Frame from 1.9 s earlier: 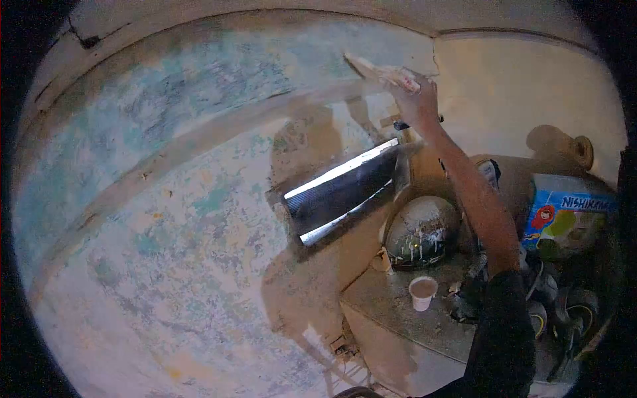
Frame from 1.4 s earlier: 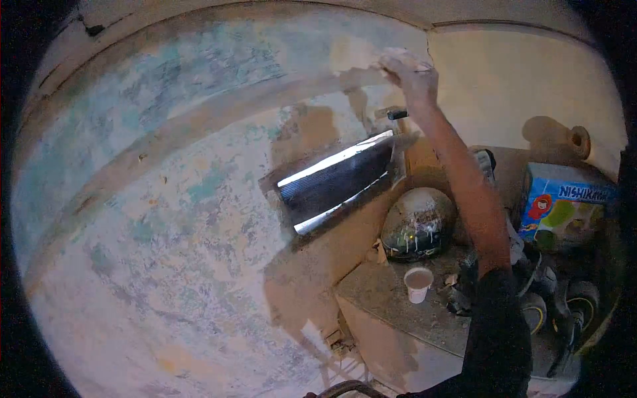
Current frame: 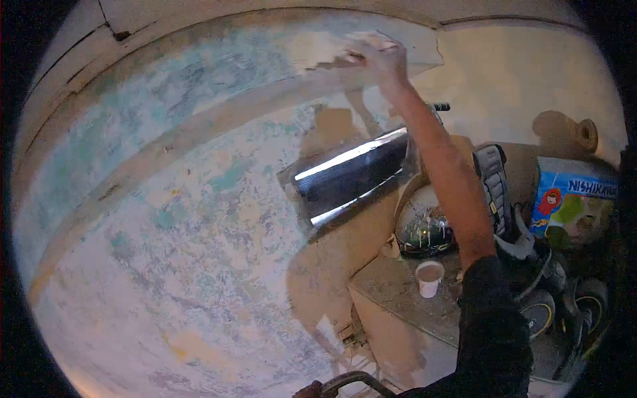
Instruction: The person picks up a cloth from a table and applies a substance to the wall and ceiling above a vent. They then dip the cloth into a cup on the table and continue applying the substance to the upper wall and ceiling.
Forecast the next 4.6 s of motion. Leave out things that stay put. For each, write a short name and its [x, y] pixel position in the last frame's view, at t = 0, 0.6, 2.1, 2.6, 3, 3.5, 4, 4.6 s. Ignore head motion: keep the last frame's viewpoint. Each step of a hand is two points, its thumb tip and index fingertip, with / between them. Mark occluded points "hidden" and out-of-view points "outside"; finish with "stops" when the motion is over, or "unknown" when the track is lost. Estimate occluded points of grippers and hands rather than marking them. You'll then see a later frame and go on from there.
white paint-covered brush: [345, 46] [364, 44] [342, 64] [225, 76] [310, 62] [336, 55] [252, 42] [370, 26]
right hand: [349, 48]/[348, 44] [356, 50]/[356, 40] [332, 64]/[333, 51] [236, 77]/[239, 59] [328, 59]/[325, 50] [328, 72]/[321, 57] [259, 53]/[256, 40] [356, 26]/[361, 19]

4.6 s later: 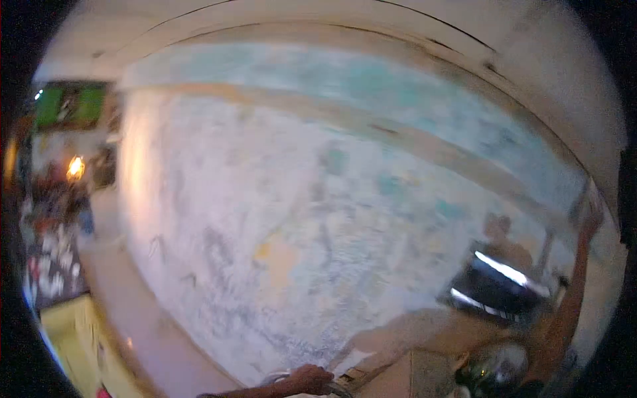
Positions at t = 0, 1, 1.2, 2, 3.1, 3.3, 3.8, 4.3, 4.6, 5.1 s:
white paint-covered brush: [591, 199] [556, 150] [575, 170] [585, 176] [547, 156] [573, 192] [531, 185] [510, 142] [565, 184] [558, 161]
left hand: [329, 390]/[326, 381] [333, 387]/[330, 377] [326, 385]/[332, 378] [297, 344]/[324, 361] outside/[335, 385] stops
right hand: [585, 192]/[590, 188] [575, 151]/[572, 141] [589, 171]/[592, 163] [582, 177]/[585, 168] [553, 163]/[554, 156] [576, 196]/[578, 187] [522, 189]/[532, 175] [510, 146]/[512, 142] [572, 189]/[573, 187] [549, 168]/[554, 157]

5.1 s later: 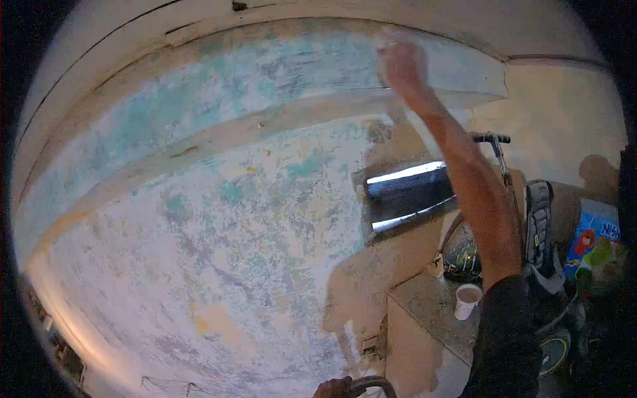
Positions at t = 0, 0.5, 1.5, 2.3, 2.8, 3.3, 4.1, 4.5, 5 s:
white paint-covered brush: [388, 42] [307, 46] [420, 57] [291, 74] [373, 101] [449, 113] [300, 141] [394, 118] [403, 121]
right hand: [381, 56]/[381, 42] [293, 65]/[291, 58] [422, 78]/[423, 64] [265, 93]/[267, 90] [384, 119]/[387, 112] [444, 121]/[456, 118] [316, 177]/[310, 163] [401, 141]/[403, 130] [403, 133]/[407, 130]

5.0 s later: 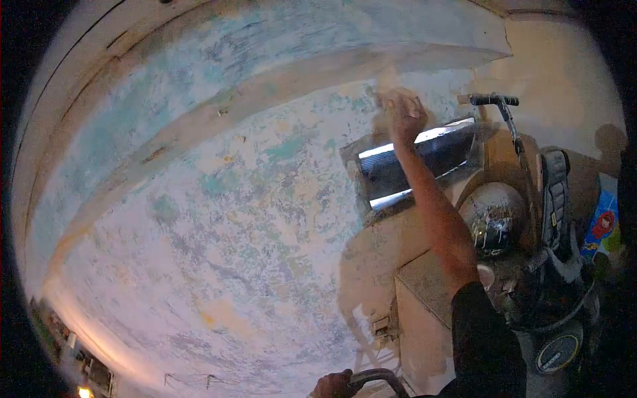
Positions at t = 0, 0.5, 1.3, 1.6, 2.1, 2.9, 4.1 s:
white paint-covered brush: [390, 85] [423, 134] [468, 233] [476, 262] [478, 274] [491, 273] hidden
left hand: [365, 380]/[350, 378] [359, 382]/[345, 378] [284, 368]/[305, 369] [311, 371]/[313, 369] [359, 387]/[345, 381] [358, 386]/[344, 382] unknown
right hand: [392, 98]/[397, 94] [318, 157]/[320, 156] [475, 223]/[471, 220] [477, 259]/[478, 253] [481, 264]/[485, 263] [493, 282]/[495, 277] unknown

